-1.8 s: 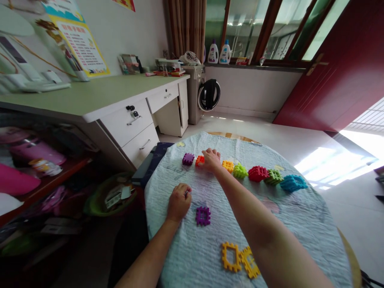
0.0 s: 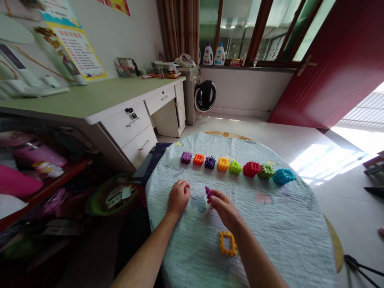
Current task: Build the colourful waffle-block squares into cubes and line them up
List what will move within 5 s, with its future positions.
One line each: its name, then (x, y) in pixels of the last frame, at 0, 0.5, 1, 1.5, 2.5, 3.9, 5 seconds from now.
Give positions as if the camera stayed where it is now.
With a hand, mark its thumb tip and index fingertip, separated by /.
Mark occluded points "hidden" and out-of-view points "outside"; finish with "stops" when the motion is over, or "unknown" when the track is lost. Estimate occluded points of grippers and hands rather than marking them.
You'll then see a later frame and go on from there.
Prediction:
purple waffle square: (208, 194) (188, 158) (186, 155) hidden hidden hidden hidden
yellow waffle frame square: (227, 244) (227, 244) (227, 244) (227, 244) (227, 244) (228, 179) hidden
yellow waffle window square: (244, 247) (244, 247) (244, 247) (244, 247) (251, 229) (229, 178) hidden
right hand: (209, 197)/(205, 193) (186, 164)/(189, 157) (185, 160)/(188, 152) (239, 210)/(236, 201) (253, 227)/(255, 213) (229, 187)/(228, 177) (239, 206)/(236, 197)

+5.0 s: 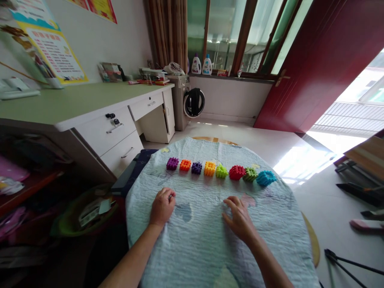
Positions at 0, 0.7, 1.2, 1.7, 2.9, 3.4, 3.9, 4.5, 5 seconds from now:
purple waffle block stack: (173, 163) (173, 163) (173, 163) (173, 163) (173, 163) (174, 164) (180, 171) (214, 192) (210, 199)
green waffle block stack: (250, 174) (250, 174) (250, 174) (250, 174) (250, 174) (250, 174) (250, 174) (250, 174) (240, 174)
blue waffle block stack: (266, 178) (266, 178) (266, 178) (266, 178) (266, 178) (266, 178) (258, 182) (235, 193) (244, 198)
left hand: (170, 198)/(174, 198) (172, 197)/(174, 197) (172, 197)/(174, 197) (171, 197)/(174, 197) (174, 189)/(171, 183) (173, 154)/(168, 153) (184, 166)/(182, 166) (214, 197)/(211, 183) (209, 162)/(203, 166)
right hand: (224, 211)/(222, 202) (227, 216)/(224, 208) (227, 216)/(224, 209) (228, 216)/(224, 208) (255, 196)/(250, 195) (283, 171)/(276, 175) (255, 178)/(256, 178) (225, 201)/(222, 194) (239, 164)/(236, 167)

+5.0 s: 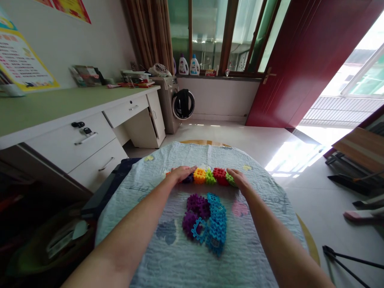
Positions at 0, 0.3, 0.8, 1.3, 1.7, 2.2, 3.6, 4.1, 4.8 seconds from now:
orange waffle block stack: (169, 174) (169, 174) (169, 174) (175, 179) (184, 175) hidden hidden hidden hidden
dark violet waffle block stack: (188, 178) (189, 181) (184, 187) (184, 187) hidden hidden hidden hidden hidden
yellow waffle block stack: (200, 175) (196, 187) (185, 197) (170, 209) (170, 209) hidden hidden hidden hidden
lime waffle block stack: (211, 178) (207, 196) hidden hidden hidden hidden hidden hidden hidden
red waffle block stack: (220, 176) (215, 188) hidden hidden hidden hidden hidden hidden hidden
green waffle block stack: (230, 178) (225, 186) hidden hidden hidden hidden hidden hidden hidden
mixed pile of colourful waffle squares: hidden hidden (195, 217) (193, 221) (193, 226) (194, 227) (185, 225) (188, 226) (186, 236)
left hand: (196, 169)/(191, 174) (199, 184)/(195, 182) (180, 207)/(183, 193) (175, 181)/(174, 174) (189, 180)/(189, 175) (191, 261)/(193, 221) (178, 253)/(176, 230) (180, 227)/(179, 206) (179, 201)/(179, 193)
right hand: (228, 168)/(227, 171) (222, 180)/(220, 180) (192, 214)/(186, 203) (200, 182)/(205, 176) (190, 187)/(188, 184) (212, 180)/(212, 179) (193, 221)/(195, 192) (204, 239)/(206, 211) (186, 247)/(182, 235)

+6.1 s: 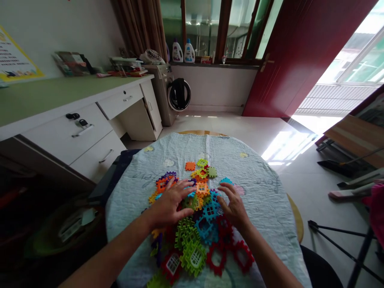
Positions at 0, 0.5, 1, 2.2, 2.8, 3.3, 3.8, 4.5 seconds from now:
mixed pile of colourful waffle squares: (193, 220) (186, 218) (193, 216) (202, 223) (198, 217) (193, 219) (196, 216) (197, 222)
left hand: (192, 213)/(197, 190) (179, 261)/(171, 221) (170, 218)/(157, 198) (213, 188)/(214, 184) (191, 273)/(196, 229) (178, 227)/(156, 199) (184, 211)/(180, 191) (199, 185)/(196, 181)
right hand: (218, 195)/(217, 189) (205, 219)/(198, 192) (202, 170)/(203, 165) (227, 195)/(224, 186) (222, 232)/(219, 204) (177, 206)/(175, 187) (209, 205)/(204, 197) (208, 190)/(203, 185)

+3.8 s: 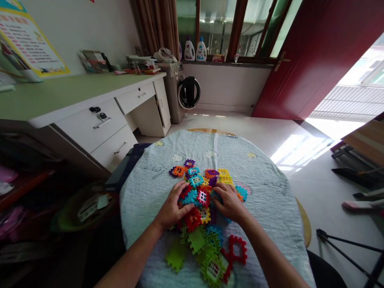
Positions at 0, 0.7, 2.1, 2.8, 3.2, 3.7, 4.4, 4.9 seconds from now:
left hand: (191, 204)/(188, 185) (205, 181)/(203, 177) (181, 236)/(173, 206) (185, 229)/(186, 200) (173, 216)/(178, 196) (173, 180)/(173, 177) (171, 177)/(172, 177) (170, 178)/(171, 178)
right hand: (214, 200)/(210, 193) (214, 186)/(210, 182) (252, 222)/(249, 210) (251, 213)/(249, 206) (243, 201)/(239, 194) (239, 198)/(237, 191) (237, 199)/(233, 191) (241, 224)/(231, 207)

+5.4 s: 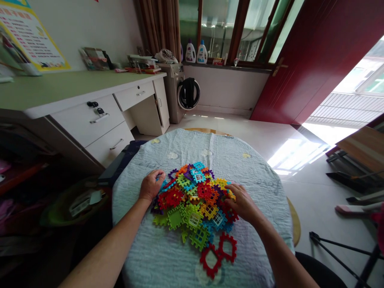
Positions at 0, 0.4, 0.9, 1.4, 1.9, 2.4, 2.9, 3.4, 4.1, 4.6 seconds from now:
red waffle window square: hidden (229, 191) (241, 183) (240, 185) (241, 186) (241, 186) (241, 186) hidden hidden hidden
red waffle square: (230, 214) (230, 214) (230, 214) (230, 214) (232, 216) (252, 195) (252, 192) (242, 187) stops
right hand: (229, 199)/(223, 191) (229, 193)/(228, 195) (244, 183)/(240, 184) (241, 187)/(239, 183) (236, 222)/(229, 212) (255, 193)/(251, 195) (251, 196)/(254, 191) (242, 191)/(237, 184) (245, 191)/(237, 178) (246, 195)/(237, 181)

